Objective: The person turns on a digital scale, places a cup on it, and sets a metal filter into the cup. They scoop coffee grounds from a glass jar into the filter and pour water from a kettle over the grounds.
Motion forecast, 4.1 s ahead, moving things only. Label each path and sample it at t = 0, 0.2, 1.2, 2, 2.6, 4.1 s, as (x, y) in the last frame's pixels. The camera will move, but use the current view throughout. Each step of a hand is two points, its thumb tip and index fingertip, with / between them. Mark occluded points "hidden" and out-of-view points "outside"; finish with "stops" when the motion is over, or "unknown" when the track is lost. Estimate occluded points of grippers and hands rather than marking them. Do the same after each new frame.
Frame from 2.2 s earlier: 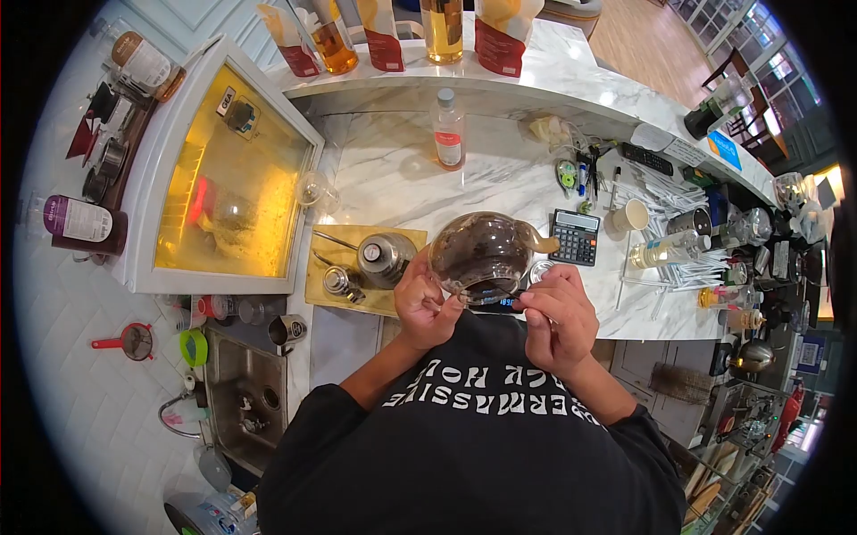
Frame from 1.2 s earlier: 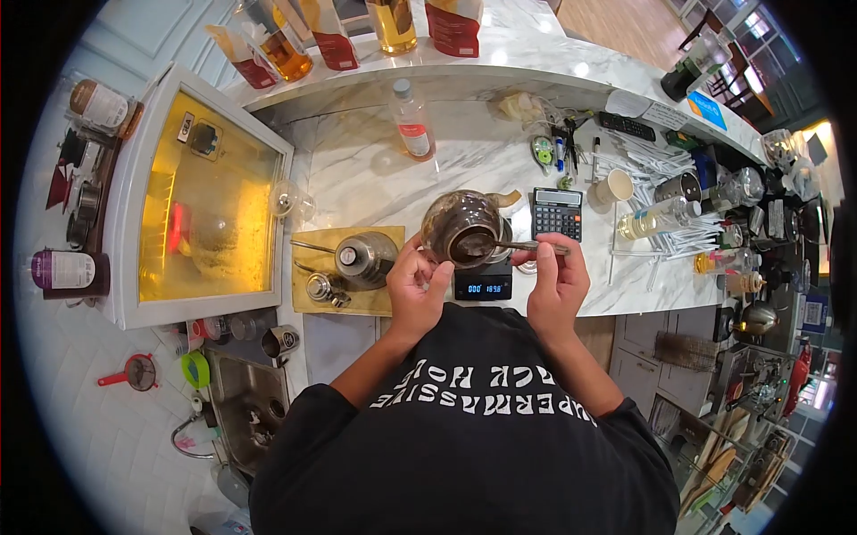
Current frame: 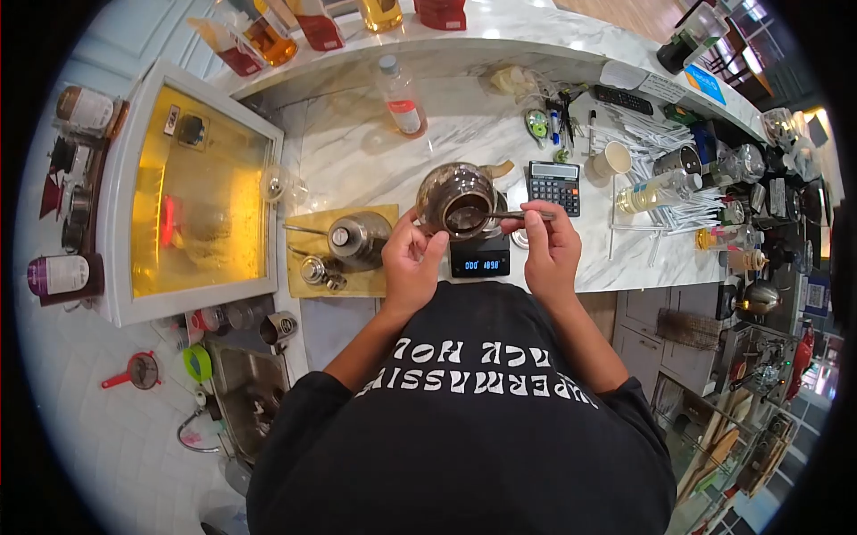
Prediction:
glass teapot of coffee grounds: (457, 201) (456, 201) (420, 192) (439, 224) (449, 224) (422, 195)
metal spoon: (503, 215) (504, 216) (506, 207) (469, 265) (480, 264) (512, 205)
left hand: (442, 231)/(427, 247) (442, 232)/(427, 247) (411, 222)/(401, 240) (428, 267)/(405, 277) (434, 263)/(409, 275) (416, 227)/(404, 245)
right hand: (531, 210)/(522, 202) (533, 211)/(523, 203) (531, 224)/(528, 214) (501, 278)/(501, 271) (508, 274)/(504, 266) (532, 228)/(531, 214)

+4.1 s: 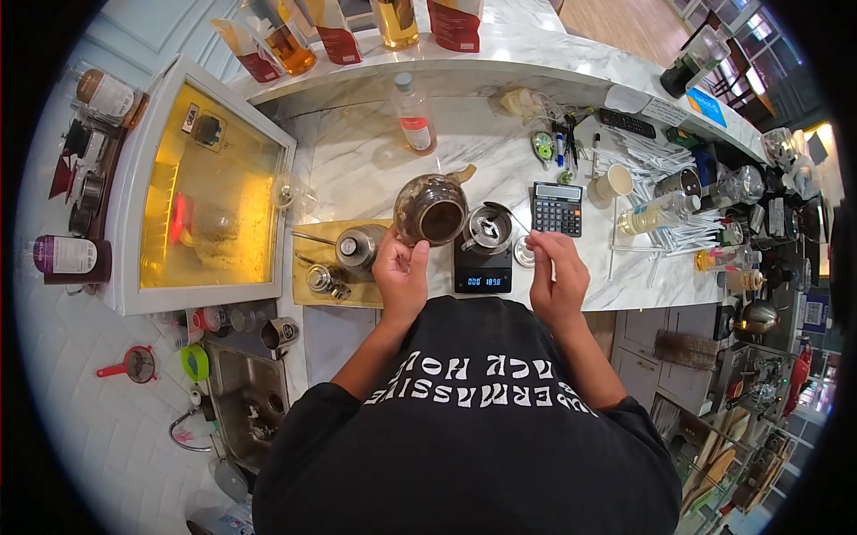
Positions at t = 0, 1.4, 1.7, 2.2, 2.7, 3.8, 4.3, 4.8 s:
glass teapot of coffee grounds: (431, 210) (437, 229) (435, 233) (443, 248) (460, 254) (428, 243) (433, 246) (470, 261)
metal spoon: (517, 222) (474, 266) (473, 273) (475, 293) (510, 294) (540, 220) (528, 236) (538, 287)
left hand: (423, 240)/(411, 257) (426, 269)/(405, 280) (424, 273)/(402, 282) (432, 289)/(411, 300) (454, 297)/(436, 313) (428, 273)/(432, 290) (434, 276)/(436, 294) (472, 297)/(457, 316)
right hand: (535, 244)/(534, 231) (501, 281)/(497, 274) (500, 289)/(495, 281) (502, 306)/(498, 300) (532, 291)/(519, 282) (574, 217)/(558, 213) (543, 247)/(536, 233) (565, 293)/(565, 290)

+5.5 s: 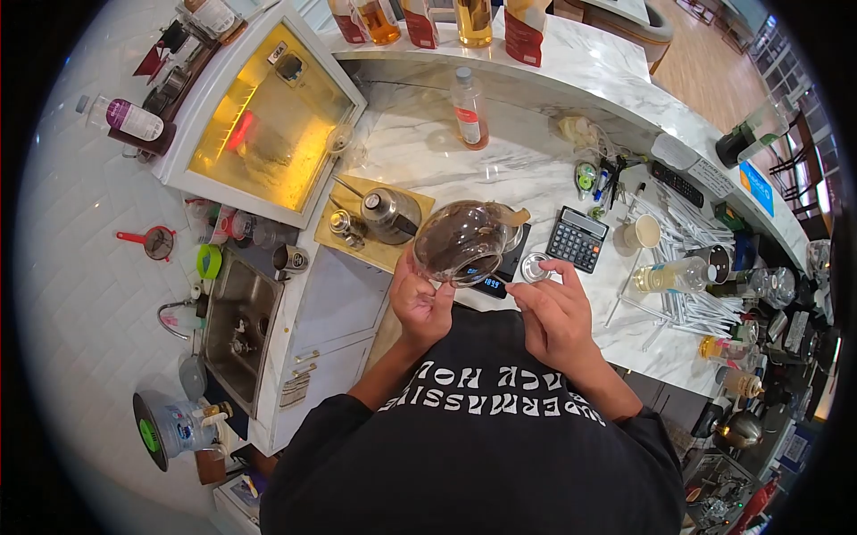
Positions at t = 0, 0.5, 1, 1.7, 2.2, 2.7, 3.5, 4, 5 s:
glass teapot of coffee grounds: (462, 242) (465, 242) (463, 230) (436, 226) (443, 221) (455, 234) (459, 227) (464, 223) (459, 199)
metal spoon: (494, 277) (501, 280) (508, 247) (518, 235) (524, 257) (484, 264) (486, 261) (508, 245) (522, 222)
left hand: (450, 278)/(432, 290) (456, 279)/(437, 288) (453, 260)/(441, 277) (429, 252)/(423, 271) (440, 253)/(429, 268) (442, 267)/(426, 278) (448, 261)/(431, 273) (455, 254)/(437, 267) (447, 227)/(435, 239)
right hand: (523, 298)/(510, 284) (520, 287)/(511, 277) (533, 244)/(518, 240) (535, 244)/(532, 235) (555, 263)/(548, 255) (511, 281)/(503, 269) (505, 273)/(495, 262) (531, 243)/(516, 240) (535, 247)/(530, 230)

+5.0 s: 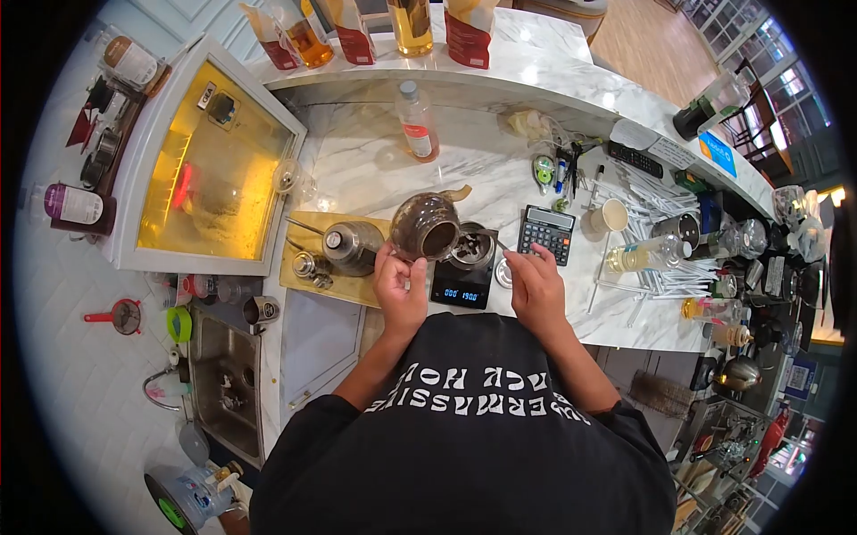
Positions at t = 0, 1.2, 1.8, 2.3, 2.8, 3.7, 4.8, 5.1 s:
metal spoon: (497, 242) (447, 260) (440, 259) (439, 257) (439, 253) (429, 271) (419, 277) (433, 274)
left hand: (419, 259)/(409, 273) (407, 262)/(393, 273) (410, 264)/(395, 275) (410, 263)/(395, 273) (414, 257)/(400, 267) (400, 266)/(388, 274) (394, 274)/(383, 281) (401, 263)/(387, 273)
right hand: (514, 265)/(507, 250) (471, 274)/(464, 263) (456, 277)/(454, 264) (453, 276)/(448, 265) (454, 271)/(450, 259) (447, 288)/(440, 279) (442, 291)/(435, 284) (448, 284)/(439, 275)

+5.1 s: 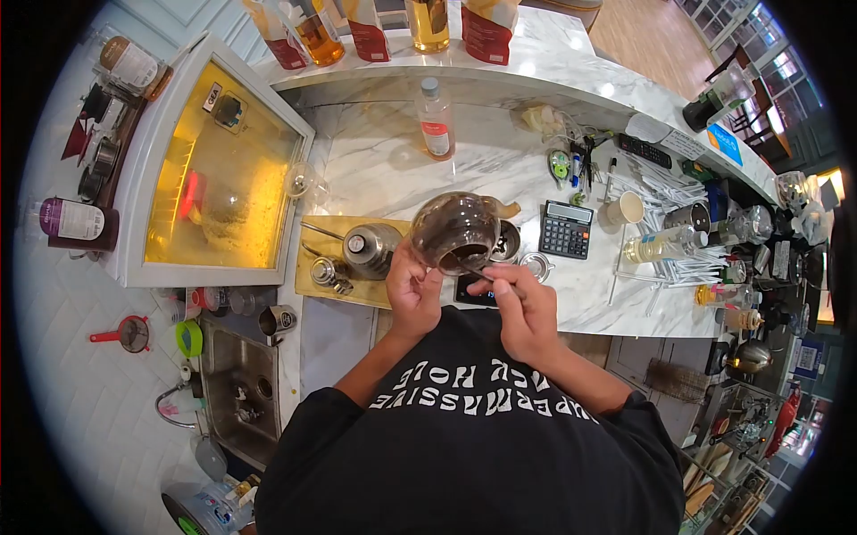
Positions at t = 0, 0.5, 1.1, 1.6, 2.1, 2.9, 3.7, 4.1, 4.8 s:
glass teapot of coffee grounds: (457, 233) (454, 221) (442, 216) (440, 220) (457, 227) (462, 234) (462, 240) (469, 237) (449, 222)
metal spoon: (479, 276) (500, 243) (544, 241) (528, 239) (491, 266) (482, 268) (480, 270) (500, 269) (523, 248)
left hand: (440, 265)/(425, 276) (443, 251)/(433, 264) (431, 242)/(421, 261) (428, 248)/(419, 265) (445, 259)/(431, 271) (445, 267)/(431, 275) (441, 273)/(426, 280) (452, 267)/(434, 277) (438, 248)/(425, 264)
right hand: (495, 285)/(486, 276) (524, 240)/(506, 237) (569, 245)/(555, 239) (545, 259)/(541, 248) (512, 280)/(506, 268) (502, 283)/(495, 273) (498, 288)/(492, 276) (514, 267)/(499, 260) (551, 249)/(536, 244)

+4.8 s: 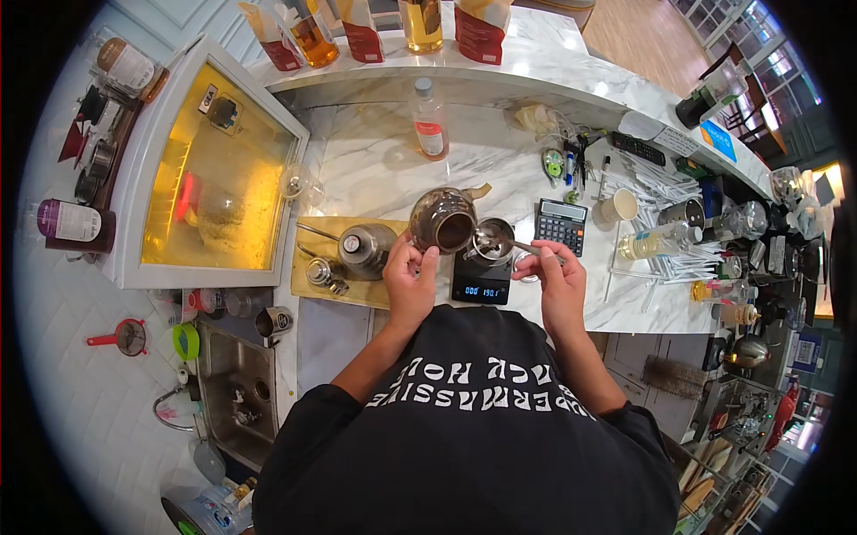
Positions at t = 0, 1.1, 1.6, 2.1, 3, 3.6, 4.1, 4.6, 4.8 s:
glass teapot of coffee grounds: (443, 221) (455, 232) (454, 237) (445, 234) (421, 249) (414, 276) (436, 283) (477, 271) (487, 265)
metal spoon: (517, 245) (494, 266) (484, 270) (473, 267) (438, 287) (441, 307) (470, 315) (516, 311) (527, 302)
left hand: (433, 247)/(420, 263) (440, 261)/(427, 271) (439, 269)/(423, 276) (433, 266)/(415, 275) (407, 285)/(397, 292) (410, 309)/(394, 319) (432, 322)/(416, 328) (471, 310)/(455, 318) (481, 302)/(465, 312)
right hand: (545, 246)/(530, 241) (521, 281)/(513, 270) (502, 291)/(496, 277) (497, 289)/(487, 272) (464, 316)/(451, 301) (474, 331)/(454, 313) (500, 343)/(487, 323) (536, 316)/(525, 309) (543, 300)/(527, 298)

